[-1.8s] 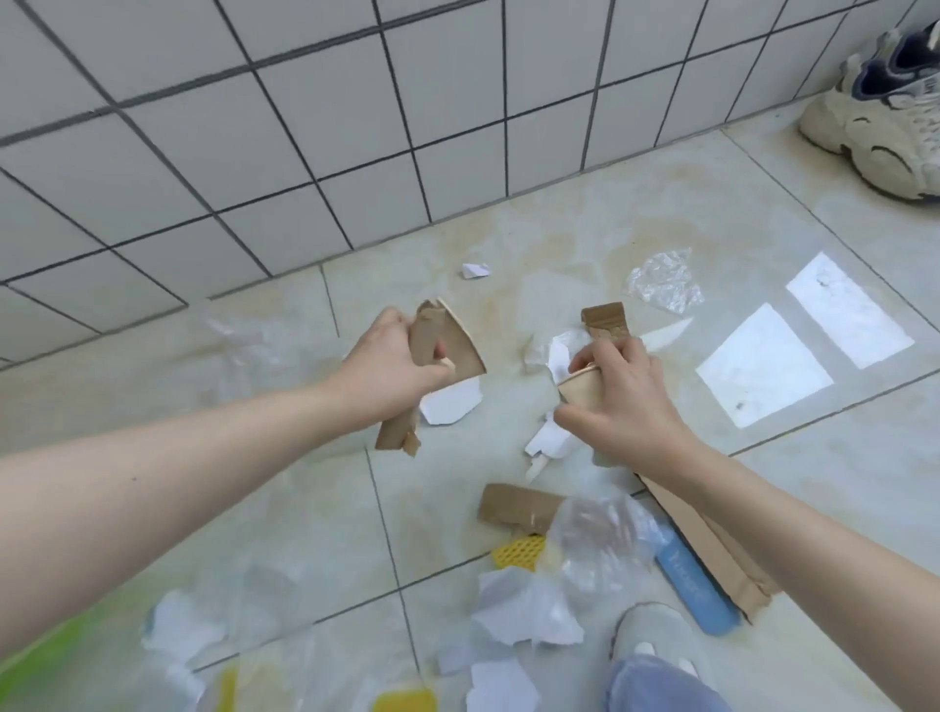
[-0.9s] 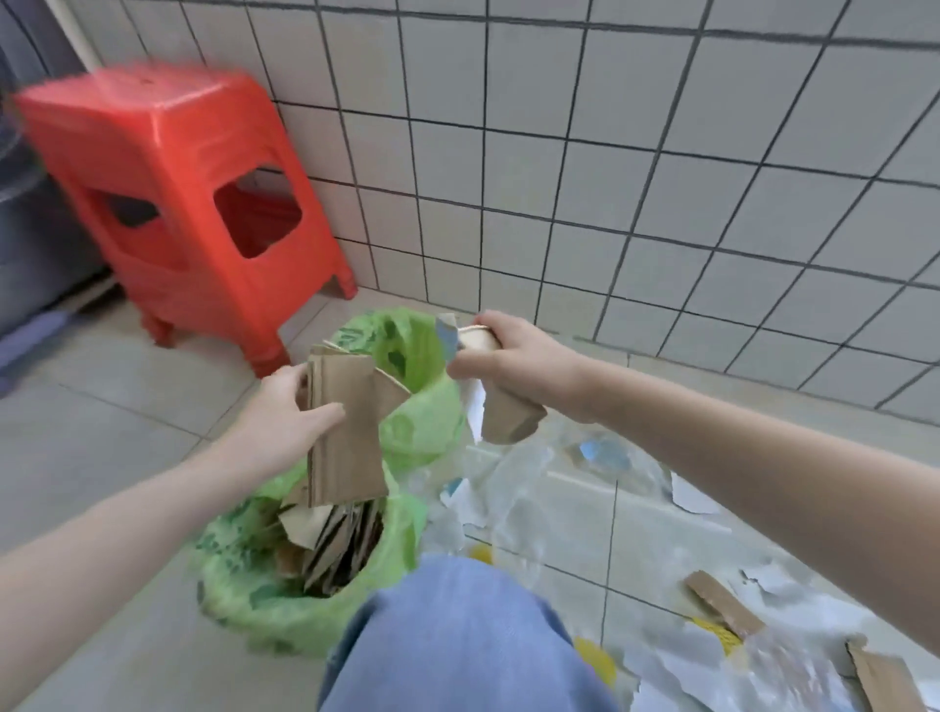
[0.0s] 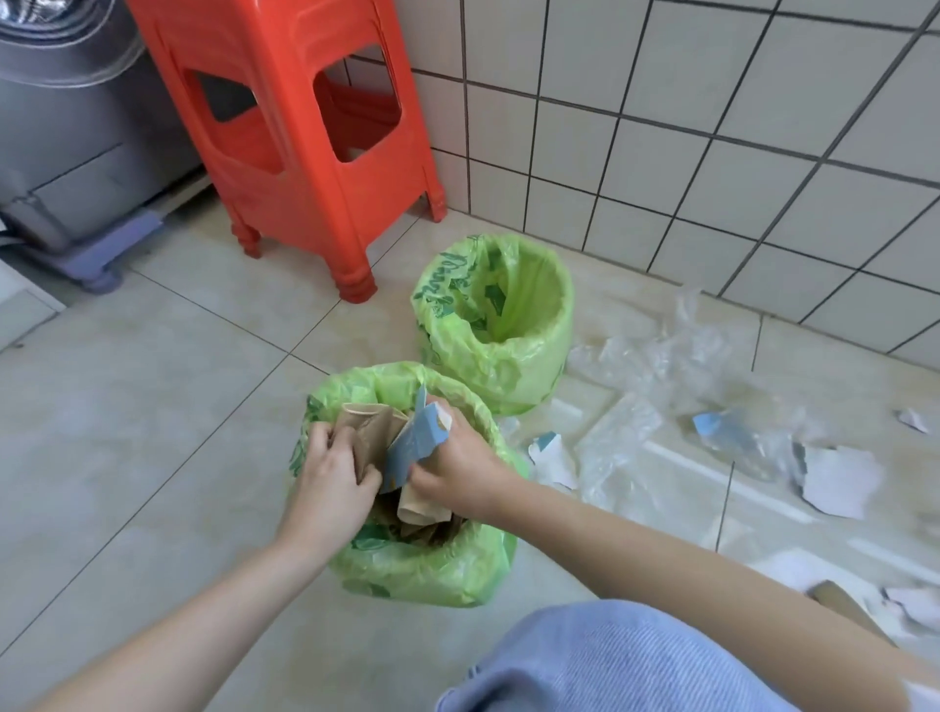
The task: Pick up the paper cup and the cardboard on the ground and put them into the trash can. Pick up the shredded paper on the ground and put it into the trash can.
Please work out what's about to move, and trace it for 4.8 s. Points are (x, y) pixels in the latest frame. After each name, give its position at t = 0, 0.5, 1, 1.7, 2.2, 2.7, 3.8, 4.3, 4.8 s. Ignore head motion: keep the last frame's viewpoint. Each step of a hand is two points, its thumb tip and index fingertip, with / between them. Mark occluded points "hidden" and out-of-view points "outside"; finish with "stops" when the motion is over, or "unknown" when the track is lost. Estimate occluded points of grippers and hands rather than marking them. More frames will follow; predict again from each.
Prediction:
bunch of brown cardboard pieces: (367, 437) (372, 443) (386, 466) (386, 481) (385, 494) hidden hidden hidden hidden
flattened paper cup with blue and brown card: (419, 458) (417, 464) (414, 477) (406, 472) (411, 446) (411, 446) (411, 446) (411, 446) hidden
small white and teal paper scrap: (552, 460) (552, 460) (552, 460) (552, 460) (552, 460) (552, 460) (581, 412) (677, 437) (875, 474)
blue and white paper scrap: (723, 430) (723, 430) (723, 430) (723, 430) (723, 430) (723, 430) (777, 425) outside outside
left hand: (368, 469)/(360, 448) (372, 465)/(361, 444) (388, 503)/(400, 454) (422, 453)/(415, 397) (608, 458)/(607, 442) (566, 450)/(572, 426) (567, 408)/(568, 409) (668, 389)/(668, 407) (936, 504)/(867, 473)
right hand: (409, 467)/(413, 432) (426, 509)/(441, 456) (414, 506)/(421, 430) (547, 449)/(542, 400) (701, 490)/(692, 458) (718, 449)/(719, 428) (766, 407)/(764, 412) outside outside

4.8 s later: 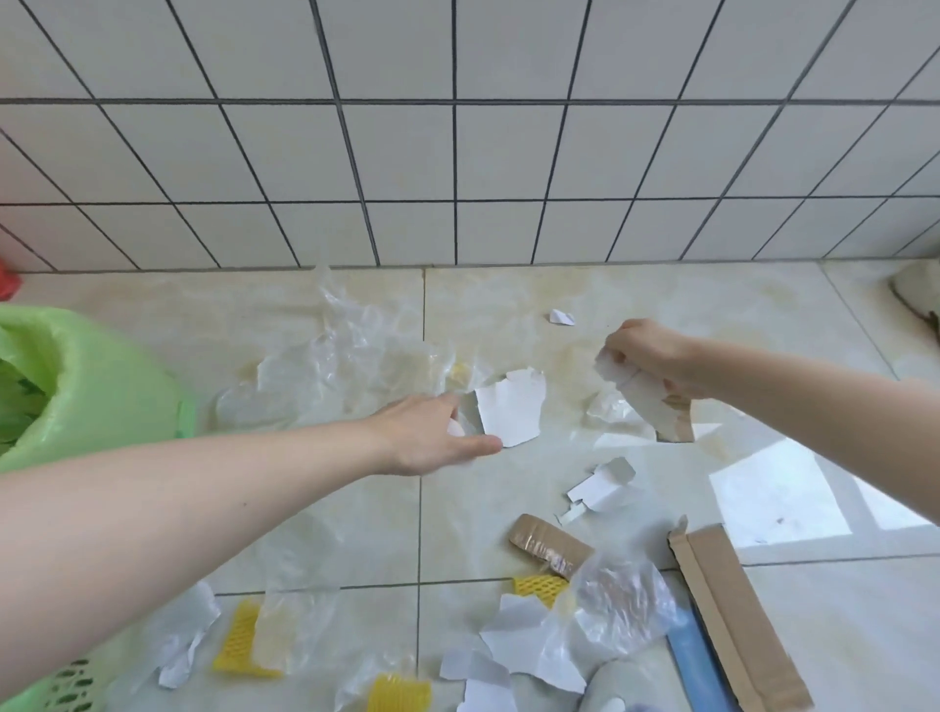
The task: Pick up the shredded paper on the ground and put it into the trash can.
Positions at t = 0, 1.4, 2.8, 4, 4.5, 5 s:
blue and white paper scrap: (637, 393) (587, 377) (609, 492) (601, 429) (413, 409) outside
large torn white paper piece: (511, 407) (508, 451) (531, 555) (421, 479) outside outside
tiny crumpled white paper scrap: (560, 317) (562, 342) hidden hidden hidden hidden
folded white carton scrap: (601, 486) (601, 486) (586, 498) (563, 436) (545, 506) (545, 506)
taped brown cardboard strip: (551, 545) (551, 545) (551, 545) (501, 478) (195, 473) outside
crumpled clear plastic bag: (620, 602) (620, 602) (620, 602) (570, 553) (561, 572) (561, 572)
left hand: (499, 437)/(452, 428) (499, 469)/(507, 398) (538, 567)/(540, 518) (443, 476)/(430, 435) (35, 517)/outside outside
right hand: (618, 355)/(616, 363) (564, 346)/(562, 337) (602, 481)/(623, 482) (619, 415)/(629, 426) (429, 367)/(455, 383) outside

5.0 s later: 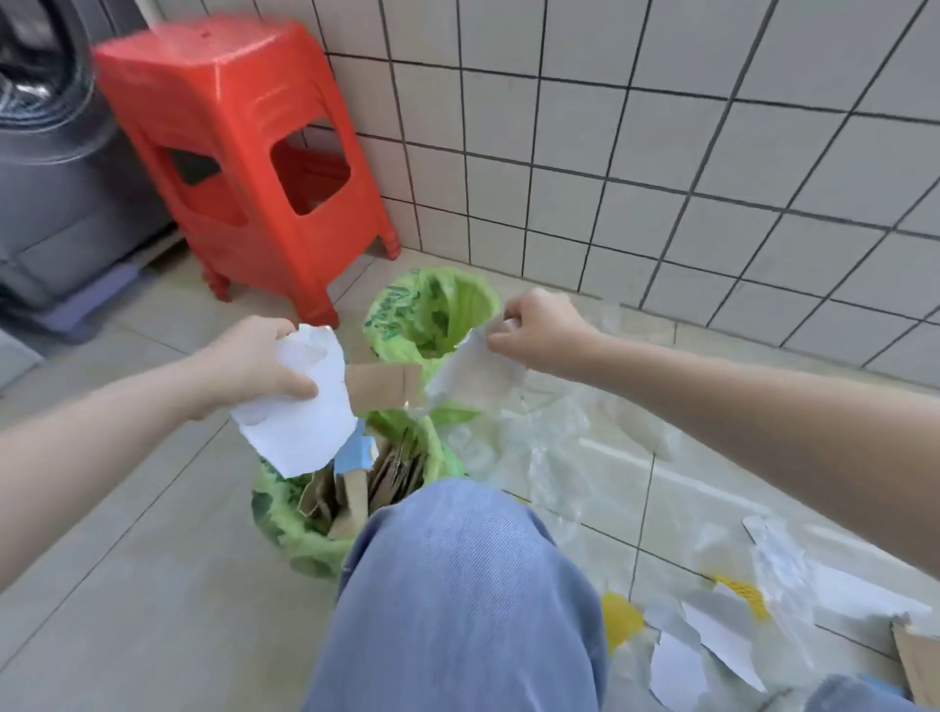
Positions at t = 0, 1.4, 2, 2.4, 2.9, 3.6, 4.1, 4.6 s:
blue and white paper scrap: (477, 370) (381, 371) (375, 422) (379, 423) (370, 480) (376, 496) (385, 473) (385, 473)
large torn white paper piece: (298, 407) (283, 451) (333, 450) (329, 456) (326, 443) (339, 440) (366, 436) (358, 448)
left hand: (316, 390)/(290, 369) (290, 427)/(292, 402) (335, 433)/(309, 407) (344, 437)/(304, 407) (303, 427)/(312, 388) (332, 443)/(329, 400) (339, 445)/(349, 421) (359, 466)/(353, 434)
right hand: (503, 331)/(520, 342) (416, 342)/(422, 349) (375, 402)/(395, 425) (389, 414)/(406, 404) (404, 461)/(398, 467) (397, 475)/(403, 462) (430, 414)/(418, 419) (441, 436)/(415, 438)

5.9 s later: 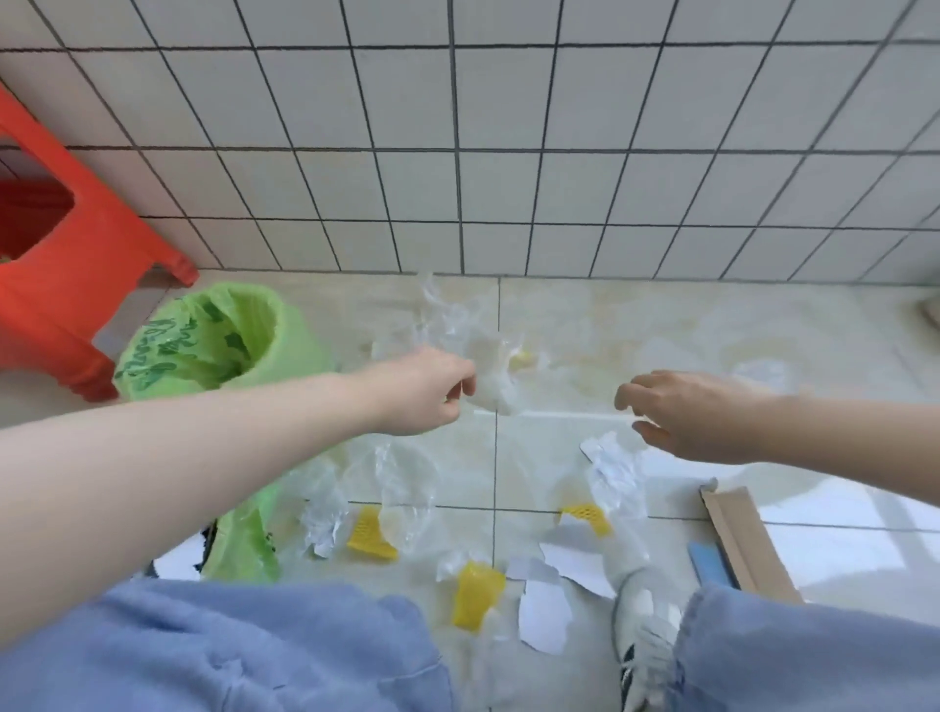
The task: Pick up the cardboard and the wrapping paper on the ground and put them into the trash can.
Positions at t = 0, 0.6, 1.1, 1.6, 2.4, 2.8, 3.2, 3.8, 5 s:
folded white carton scrap: (604, 452) (604, 452) (604, 452) (604, 452) (604, 452) (604, 452) (604, 452) (604, 452) (546, 439)
long folded brown cardboard: (749, 543) (749, 543) (749, 543) (759, 543) (734, 492) (722, 471) (621, 418) (612, 412) (563, 395)
small bent brown cardboard piece: hidden (710, 396) (710, 396) (720, 409) (737, 446) (751, 420) (746, 473) (722, 572) (713, 551)
blue printed wrapping paper: (709, 565) (709, 565) (709, 565) (709, 565) (709, 565) (709, 565) (709, 565) (709, 565) (728, 574)
left hand: (456, 394)/(469, 389) (624, 459)/(633, 460) (684, 511)/(709, 512) (693, 519)/(695, 525) (682, 494)/(696, 479) (695, 507)/(692, 466) (625, 440)/(604, 433) (618, 431)/(612, 433) (552, 432)/(529, 398)
right hand: (625, 413)/(609, 393) (732, 494)/(727, 484) (735, 428)/(739, 407) (722, 439)/(726, 392) (733, 459)/(745, 438) (758, 416)/(749, 405) (743, 465)/(739, 465) (721, 559)/(733, 571) (701, 525)/(695, 523)

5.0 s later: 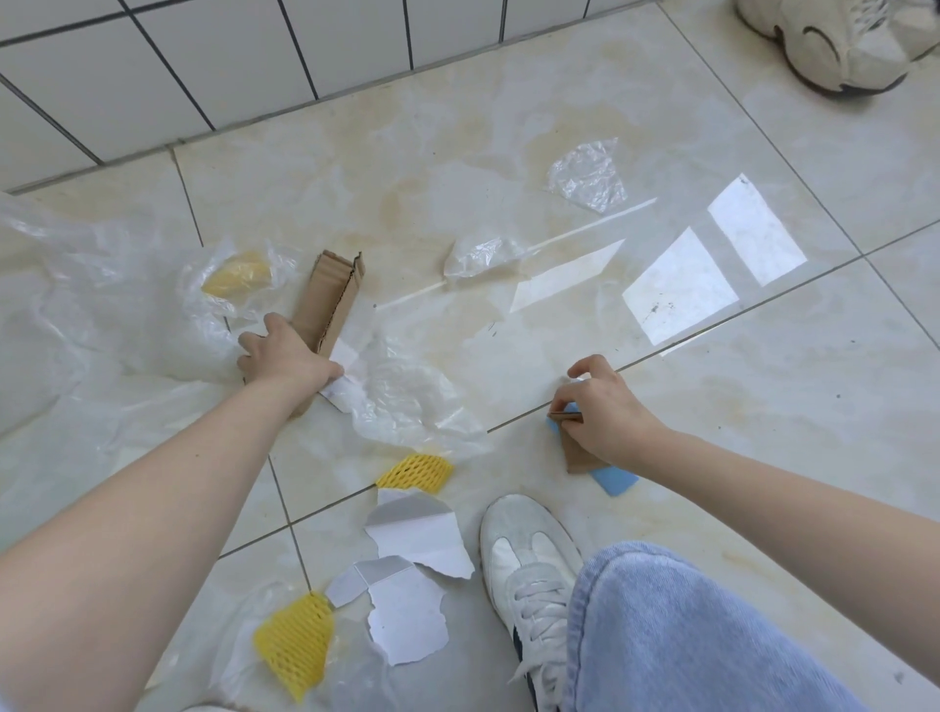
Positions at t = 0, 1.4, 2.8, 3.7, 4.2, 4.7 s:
folded white carton scrap: (342, 377) outside hidden hidden hidden hidden
small bent brown cardboard piece: (579, 443) (436, 316) hidden hidden hidden hidden
blue printed wrapping paper: (602, 462) (529, 367) hidden hidden outside outside
left hand: (337, 371)/(285, 336) outside unknown
right hand: (560, 411)/(553, 409) (453, 298)/(415, 253) unknown

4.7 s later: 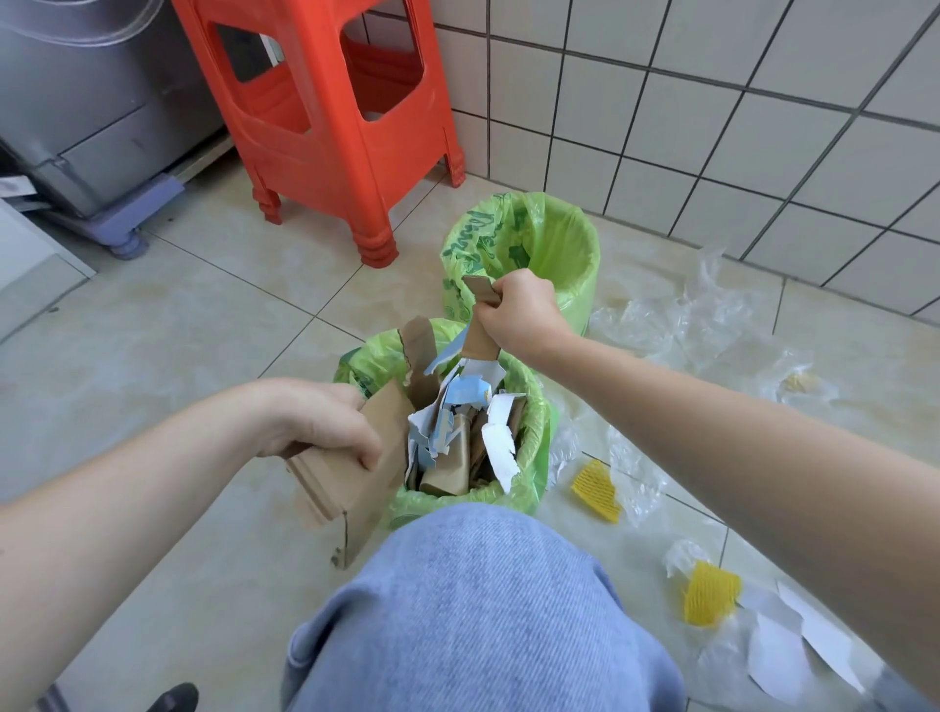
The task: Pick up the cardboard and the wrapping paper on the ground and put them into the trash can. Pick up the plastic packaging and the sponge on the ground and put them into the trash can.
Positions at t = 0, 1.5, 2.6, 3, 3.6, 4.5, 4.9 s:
long folded brown cardboard: (357, 470) (363, 434) (394, 418) (410, 427) (410, 427) hidden hidden
small bent brown cardboard piece: (482, 319) (488, 347) (477, 392) (495, 396) stops
blue printed wrapping paper: (449, 349) (444, 371) (460, 360) (460, 360) (460, 360) (460, 360) hidden
left hand: (376, 464)/(373, 446) (379, 376)/(361, 386) (404, 380)/(397, 342) (414, 361)/(414, 341) (607, 357)/(619, 347) (646, 407)/(649, 400) (646, 397)/(646, 361)
right hand: (491, 303)/(495, 322) (506, 339)/(515, 367) (496, 387)/(514, 397) (530, 372)/(553, 373) (785, 403)/(776, 384) (801, 424)/(802, 403) (741, 399)/(770, 350)

